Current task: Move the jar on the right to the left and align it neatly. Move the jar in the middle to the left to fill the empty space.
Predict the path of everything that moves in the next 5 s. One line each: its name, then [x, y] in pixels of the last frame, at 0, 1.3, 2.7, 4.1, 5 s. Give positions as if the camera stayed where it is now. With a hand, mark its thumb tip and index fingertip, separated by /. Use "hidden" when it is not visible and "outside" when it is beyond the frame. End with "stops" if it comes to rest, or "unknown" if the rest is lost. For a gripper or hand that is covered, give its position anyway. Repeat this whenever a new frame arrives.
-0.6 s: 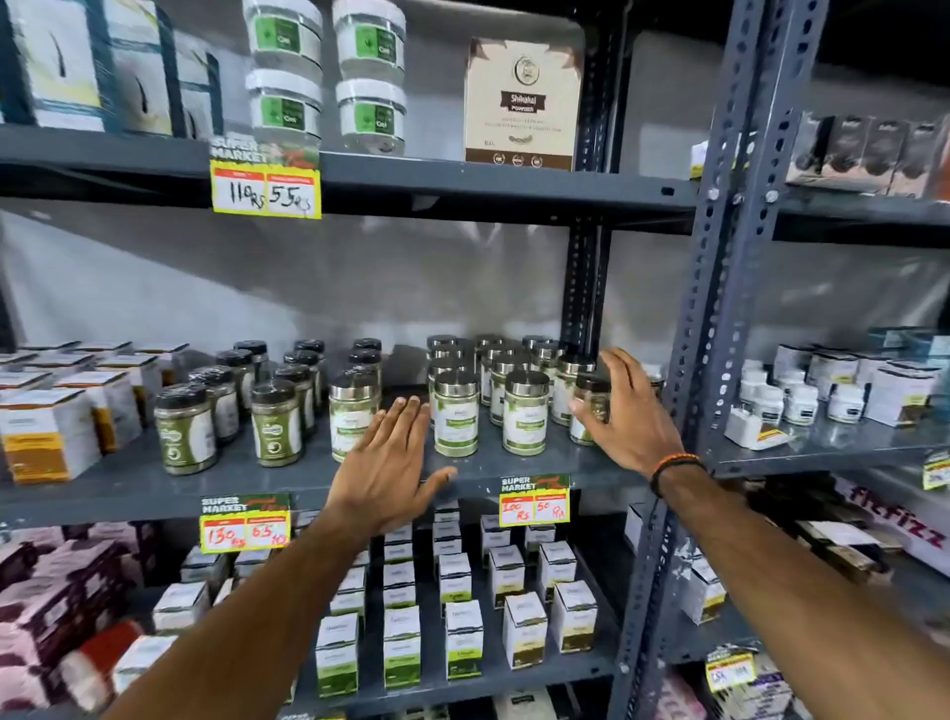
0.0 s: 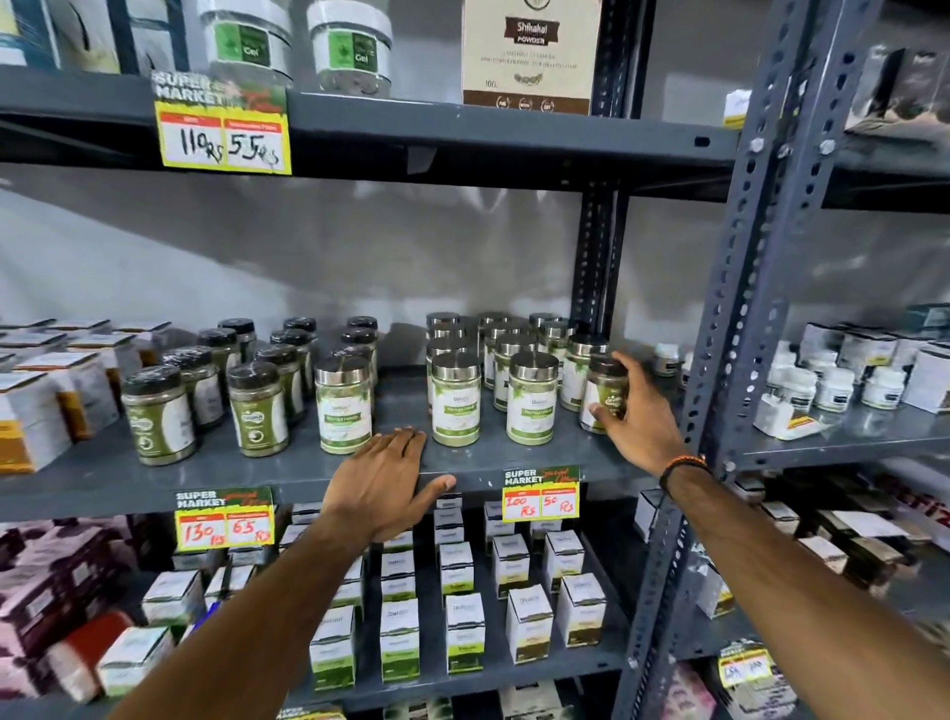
green jar with dark lid: [604, 395] [410, 401] [280, 425] stops
white-labelled jar with silver lid: [344, 404] [344, 404] [344, 404] [335, 406] [544, 353]
left hand: [450, 473]/[418, 427] [290, 443]/[259, 375] [132, 490]/[116, 451] [131, 490]/[116, 448] [362, 403]/[325, 338]
right hand: [594, 411]/[613, 357] [398, 417]/[421, 341] [260, 465]/[295, 431] [319, 419]/[345, 358] [524, 364]/[565, 291]

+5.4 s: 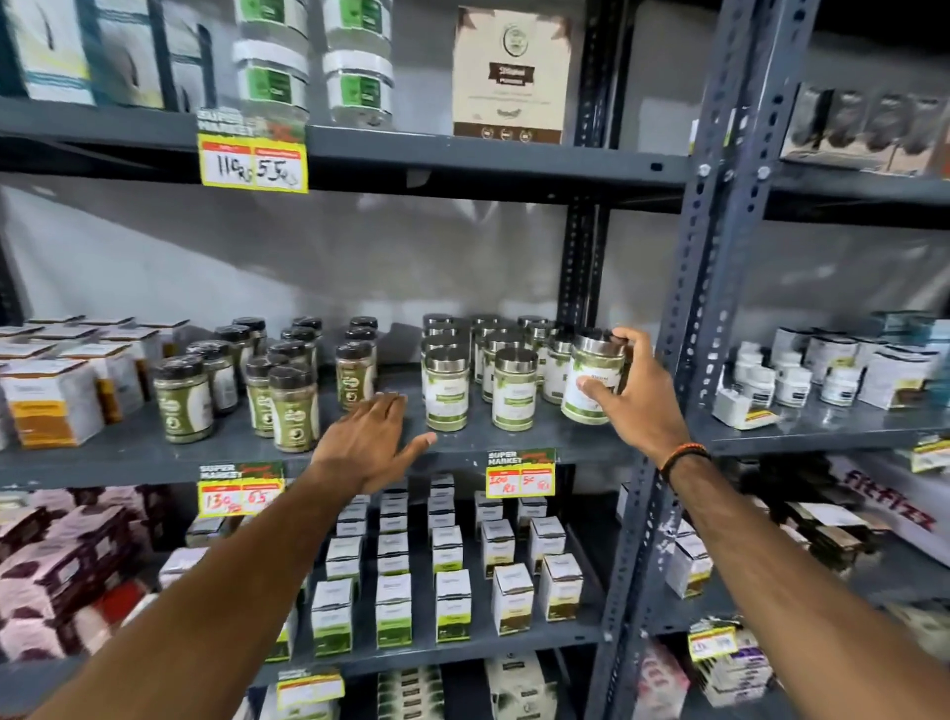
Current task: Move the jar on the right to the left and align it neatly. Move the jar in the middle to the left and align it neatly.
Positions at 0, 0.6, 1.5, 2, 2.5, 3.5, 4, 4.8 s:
green jar with dark lid: [292, 408] [292, 408] [292, 408] [292, 408] [292, 408] [292, 408] [295, 407] [346, 396]
white-labelled jar with silver lid: [592, 377] [590, 398] [586, 387] [585, 387] [585, 388] [575, 387] stops
left hand: [435, 434]/[401, 395] [441, 442]/[411, 417] [439, 442]/[409, 418] [439, 442]/[409, 415] [441, 442]/[410, 415] [134, 415]/[94, 365] [159, 454]/[141, 429] [158, 455]/[140, 433]
right hand: [580, 384]/[612, 337] [578, 410]/[613, 359] [564, 420]/[585, 406] [564, 420]/[579, 408] [571, 418]/[610, 407] [258, 404]/[291, 349] [266, 423]/[299, 363] [312, 430]/[348, 416]

